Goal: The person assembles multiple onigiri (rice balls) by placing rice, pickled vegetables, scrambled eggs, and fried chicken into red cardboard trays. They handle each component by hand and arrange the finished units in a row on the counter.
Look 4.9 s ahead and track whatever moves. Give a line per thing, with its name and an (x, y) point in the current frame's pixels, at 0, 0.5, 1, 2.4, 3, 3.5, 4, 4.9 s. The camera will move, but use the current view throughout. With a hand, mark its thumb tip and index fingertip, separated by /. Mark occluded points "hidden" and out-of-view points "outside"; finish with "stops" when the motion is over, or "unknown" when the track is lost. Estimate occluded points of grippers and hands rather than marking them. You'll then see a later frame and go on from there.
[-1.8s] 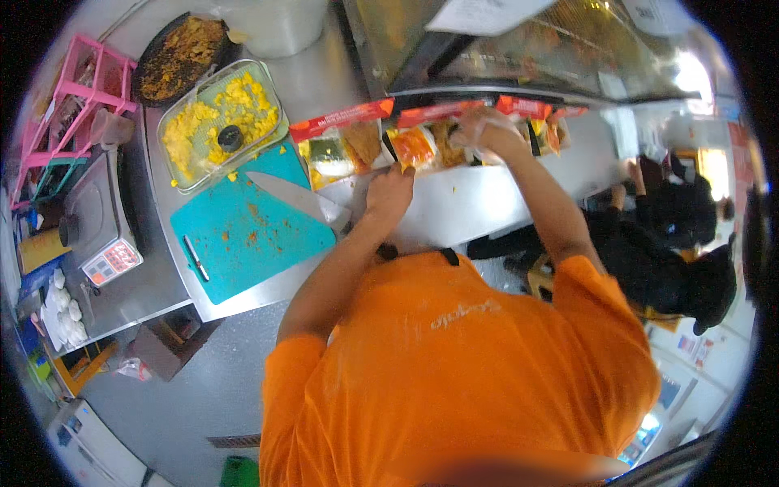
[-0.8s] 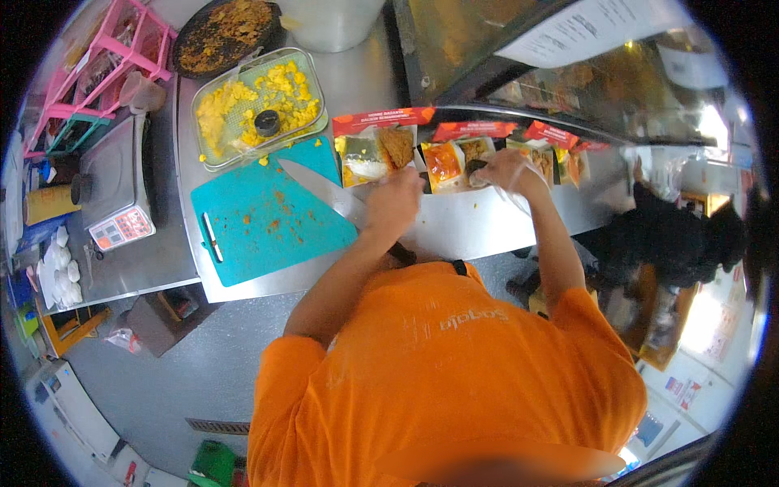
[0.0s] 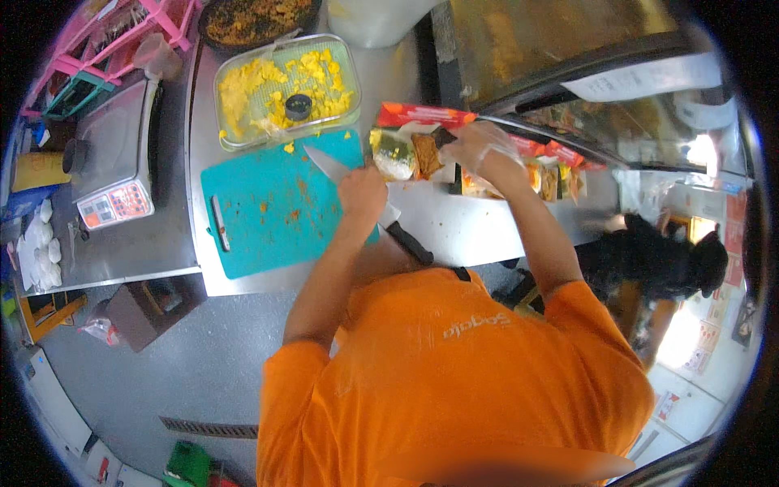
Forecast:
red cardboard tray with green-topped rice: (414, 147) (414, 147) (414, 147) (414, 147) (414, 147) (401, 148) (416, 153) (446, 144)
red cardboard tray with orange-topped rice: (487, 174) (487, 174) (487, 174) (487, 174) (487, 174) (487, 174) (481, 166) (501, 159)
small dark packet: (444, 138) (441, 135) (436, 153) hidden hidden hidden hidden hidden
left hand: (374, 179)/(372, 182) (379, 186)/(375, 185) (374, 189)/(371, 191) (365, 54)/(334, 19) outside (322, 124)/(320, 117) (352, 116)/(348, 121) (404, 121)/(399, 115)
right hand: (443, 156)/(453, 149) (434, 155)/(448, 147) (432, 163)/(445, 155) (341, 81)/(355, 40) (469, 311)/(481, 301) (490, 222)/(484, 214) (507, 186)/(493, 188) (340, 348)/(336, 351)

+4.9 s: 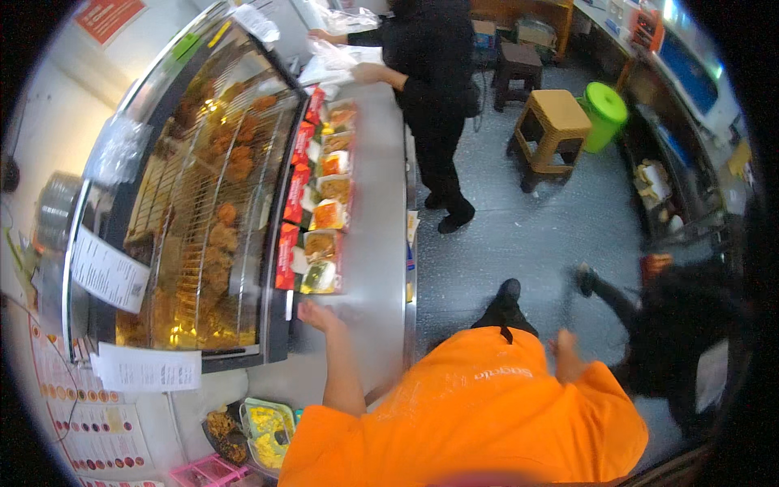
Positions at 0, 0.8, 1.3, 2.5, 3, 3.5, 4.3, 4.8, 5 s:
left hand: (308, 294)/(307, 296) (447, 290)/(443, 298) (483, 226)/(488, 231) (280, 115)/(276, 122) (293, 145)/(287, 155) (282, 130)/(280, 134) (302, 37)/(298, 40) outside outside/(454, 4)
right hand: (560, 326)/(566, 328) (549, 153)/(552, 149) (555, 143)/(558, 144) (432, 66)/(429, 68) (423, 65)/(426, 68) (405, 69)/(408, 72) (426, 70)/(430, 71) (494, 61)/(496, 64) (493, 70)/(493, 73)

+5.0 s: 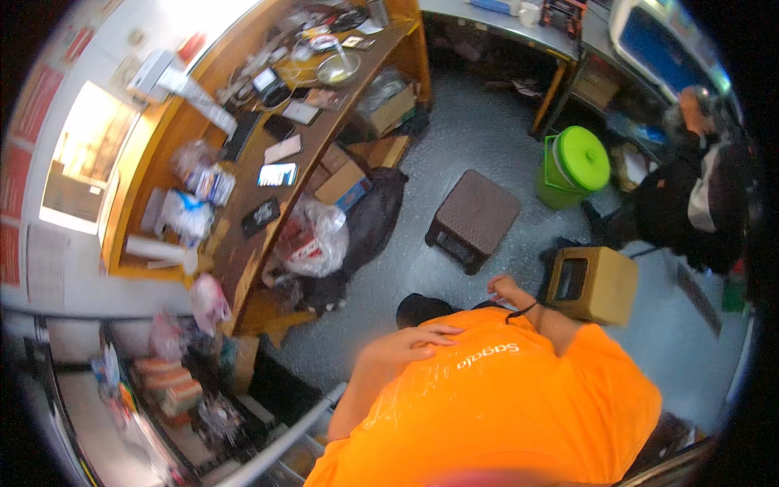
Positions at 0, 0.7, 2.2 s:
left hand: (429, 356)/(453, 344) (425, 236)/(418, 241) (596, 379)/(592, 376)
right hand: (489, 284)/(487, 285) (476, 338)/(475, 321) (585, 428)/(581, 421)

